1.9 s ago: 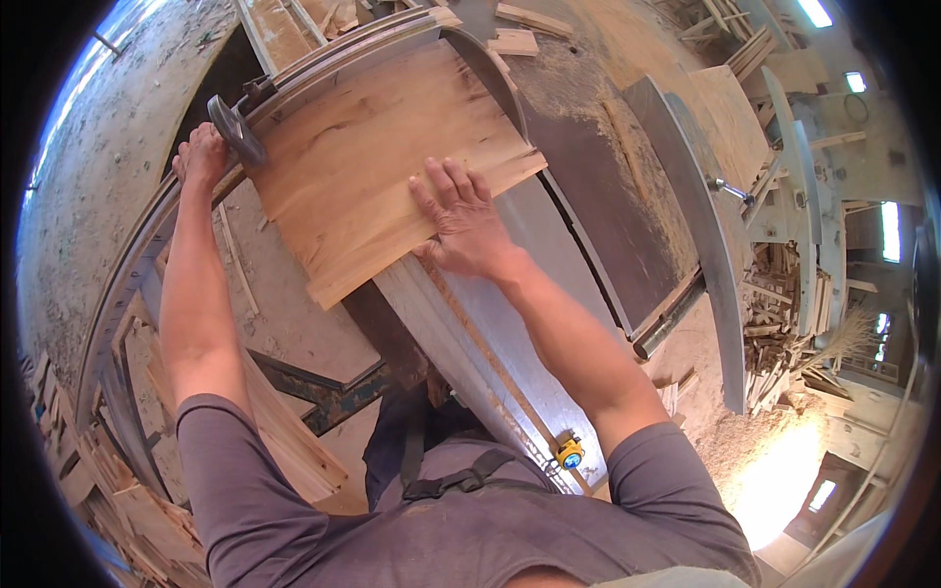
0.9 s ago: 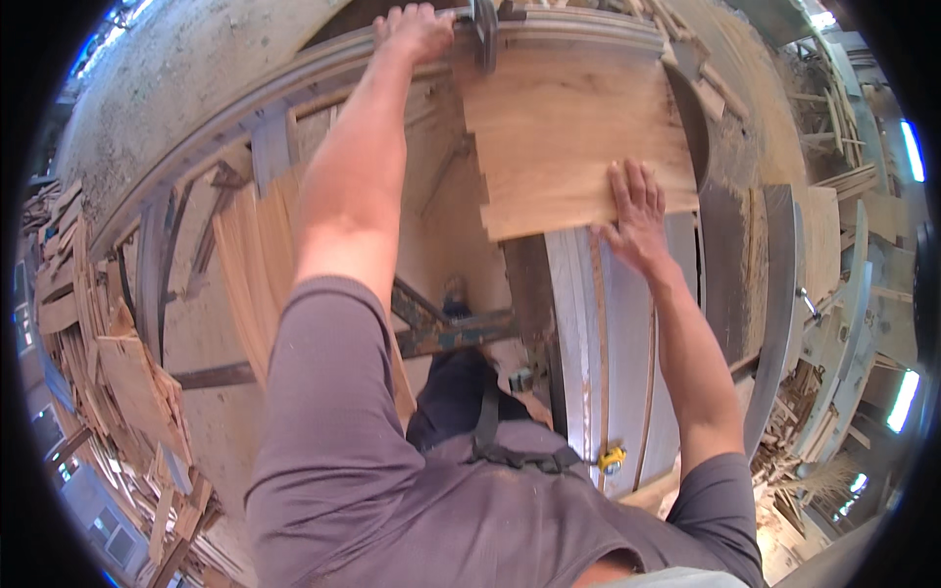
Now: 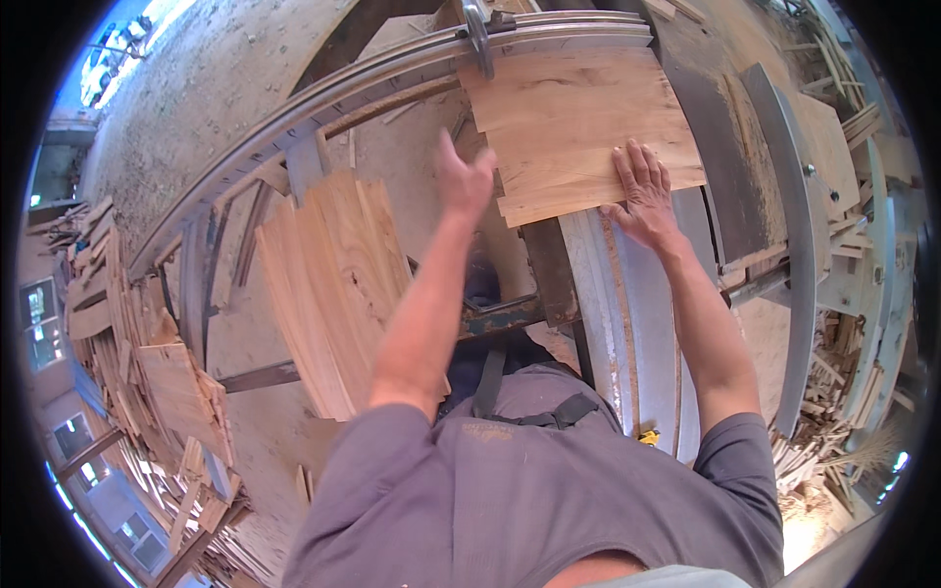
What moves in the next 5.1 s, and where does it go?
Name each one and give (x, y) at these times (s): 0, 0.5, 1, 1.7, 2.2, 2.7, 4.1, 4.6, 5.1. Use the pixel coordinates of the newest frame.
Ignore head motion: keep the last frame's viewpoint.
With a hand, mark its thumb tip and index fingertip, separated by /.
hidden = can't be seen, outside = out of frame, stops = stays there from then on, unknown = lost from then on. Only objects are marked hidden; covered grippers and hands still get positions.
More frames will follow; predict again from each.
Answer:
squarish wooden panel with dark streaks: (581, 129) (601, 189) (622, 285) (628, 334) (628, 334) (628, 334) (624, 324) (614, 363) (606, 360)
yellow tape measure: (648, 438) hidden hidden (642, 462) (507, 480) (494, 490) (543, 478) (562, 480) (563, 483)
metal sliding saw table with fence: (606, 272) (643, 359) stops
left hand: (488, 145)/(453, 127) (527, 256)/(532, 244) (523, 341)/(536, 332) (526, 413)/(534, 399) (503, 469)/(512, 461) (496, 480)/(515, 468) (516, 355)/(515, 345) (520, 414)/(520, 408) (547, 360)/(555, 352)
right hand: (607, 204)/(618, 147) (611, 297)/(632, 264) (625, 363)/(624, 336) (631, 452)/(656, 443) (492, 474)/(536, 433) (479, 486)/(530, 447) (560, 447)/(547, 446) (582, 451)/(573, 450) (585, 455)/(574, 452)

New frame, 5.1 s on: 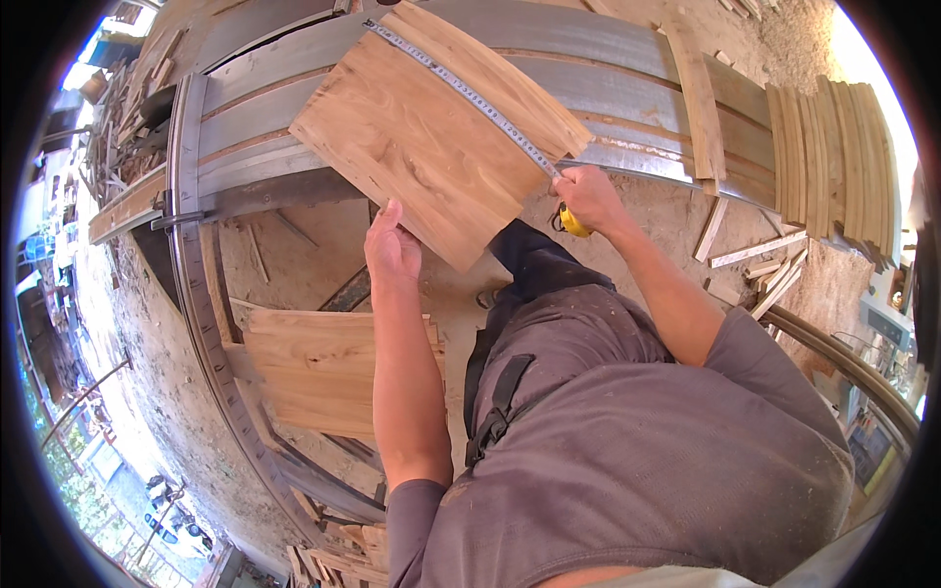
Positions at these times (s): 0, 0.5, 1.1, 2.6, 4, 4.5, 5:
squarish wooden panel with dark streaks: (438, 132) (366, 156) (362, 147) (268, 126) (195, 152) (178, 164) (179, 169)
yellow tape measure: (572, 220) (622, 149) hidden (489, 112) stops
metal sliding saw table with fence: (581, 103) (581, 103) (581, 103) (581, 103) (257, 143) (230, 153) (227, 159)
left hand: (396, 204)/(403, 191) (400, 222)/(395, 212) (299, 207)/(289, 215) (261, 215)/(266, 217) (159, 258)/(154, 276) (148, 255)/(143, 270) (149, 257)/(142, 270)
right hand: (557, 180)/(557, 193) (607, 118)/(611, 101) (465, 162)/(417, 126) (328, 120)/(287, 104) (239, 139)/(207, 132) (223, 142)/(192, 137) (228, 135)/(195, 134)

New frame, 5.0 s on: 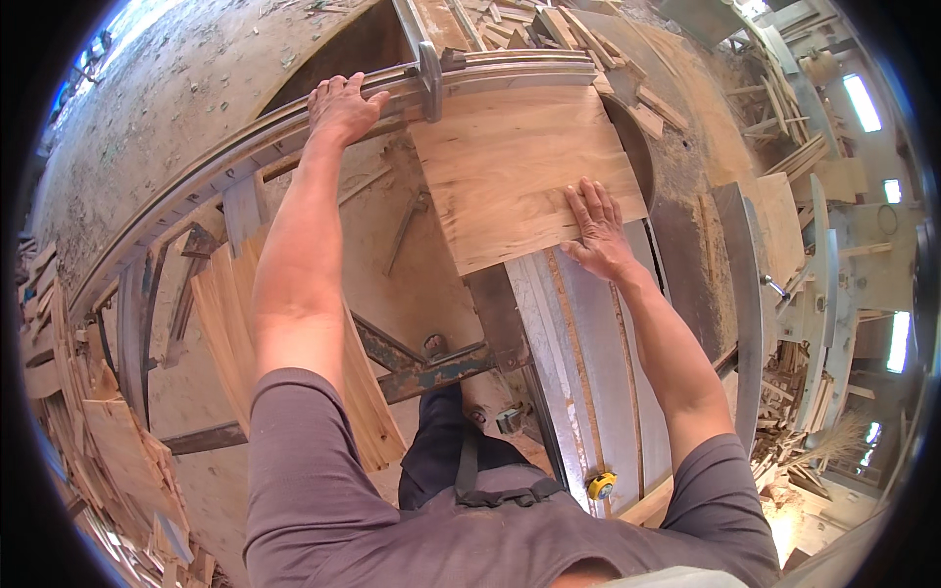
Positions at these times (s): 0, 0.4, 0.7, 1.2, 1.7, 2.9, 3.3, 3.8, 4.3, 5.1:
squarish wooden panel with dark streaks: (526, 169) (529, 180) (519, 193) (512, 307) (402, 427) (184, 550) stops
long wooden panel with uneven ends: (250, 331) (250, 331) (250, 331) (250, 331) (250, 331) (391, 420) (383, 415) (502, 403) (528, 398) (529, 395)
metal sliding saw table with fence: (559, 309) (561, 321) (559, 326) (598, 446) stops
left hand: (382, 95)/(355, 73) (386, 120)/(360, 81) (436, 217)/(399, 194) (492, 374)/(485, 359) (415, 491)/(410, 454) (331, 506)/(333, 495) (351, 525)/(350, 501) (337, 531)/(370, 494) (461, 465)/(460, 436) (441, 437)/(454, 417)
right hand: (562, 245)/(568, 189) (566, 257)/(573, 200) (570, 250)/(584, 202) (646, 268)/(655, 251) (565, 345)/(550, 329) (467, 501)/(463, 491) (504, 484)/(502, 491) (676, 518)/(689, 507) (622, 470)/(625, 465) (575, 503)/(587, 481)

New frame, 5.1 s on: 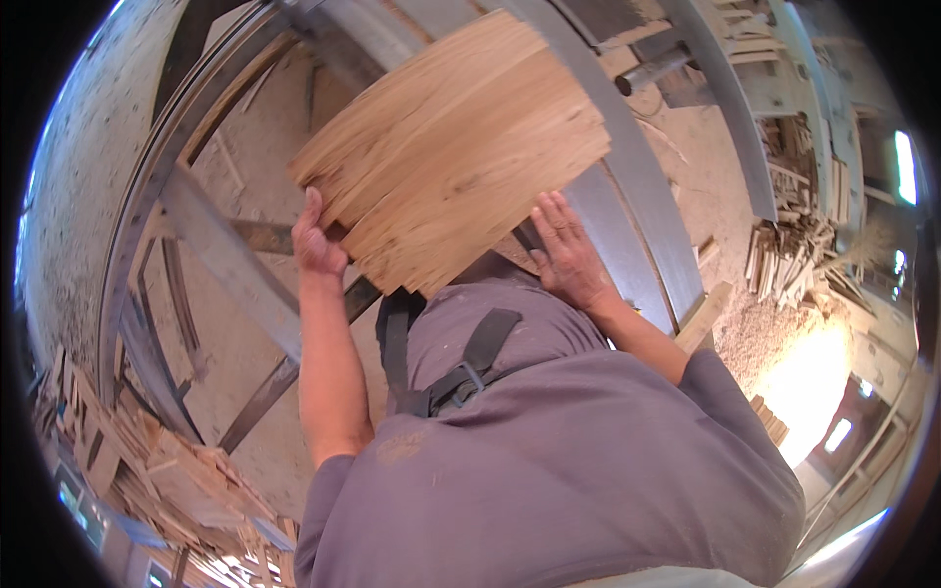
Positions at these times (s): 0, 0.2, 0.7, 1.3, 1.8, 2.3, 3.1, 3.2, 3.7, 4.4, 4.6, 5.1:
long wooden panel with uneven ends: (448, 154) (448, 153) (504, 105) (503, 162) (487, 146) (488, 147) (484, 144) (482, 143) (456, 99) (440, 61) stops
left hand: (312, 192)/(333, 176) (326, 198)/(330, 177) (381, 208)/(372, 161) (387, 252)/(364, 222) (395, 226)/(401, 208) (393, 228)/(412, 216) (411, 236)/(411, 221) (413, 237)/(411, 222) (391, 189)/(387, 180) (361, 153)/(356, 148) (324, 126)/(293, 141) (288, 12)/(270, 24)
right hand: (542, 253)/(537, 208) (533, 259)/(534, 210) (600, 156)/(552, 110) (579, 209)/(566, 190) (586, 213)/(585, 200) (551, 234)/(549, 190) (535, 231)/(537, 180) (535, 231)/(537, 181) (515, 180)/(514, 127) (489, 128)/(488, 76) (484, 118)/(479, 67) (484, 126)/(479, 70)

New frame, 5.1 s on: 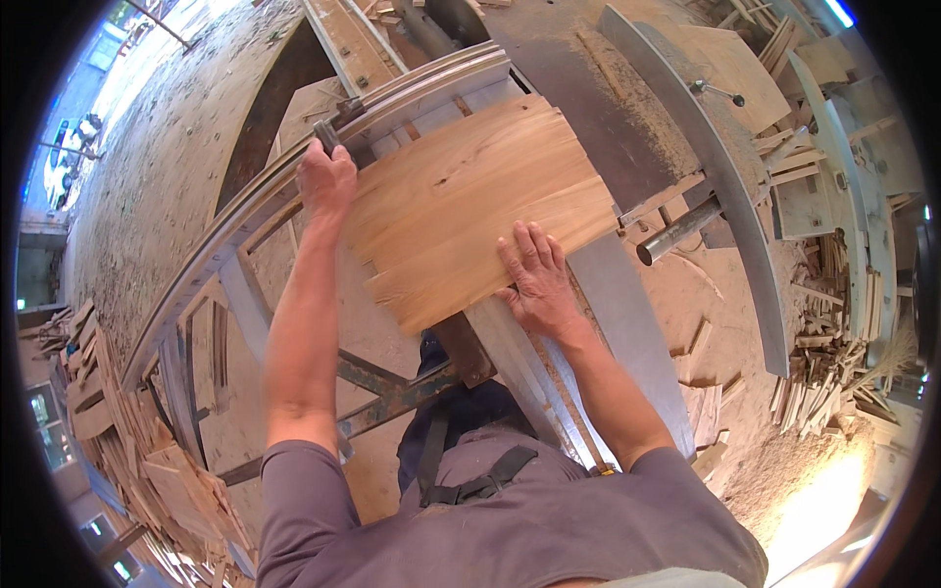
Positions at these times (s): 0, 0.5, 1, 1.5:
long wooden panel with uneven ends: (478, 206) (465, 181) stops
left hand: (343, 145)/(328, 151) (327, 143)/(329, 143) (371, 221)/(373, 216) (354, 228)/(356, 222)
right hand: (502, 292)/(502, 240) (493, 261)/(490, 209) (494, 260)/(492, 211) (488, 270)/(482, 218)

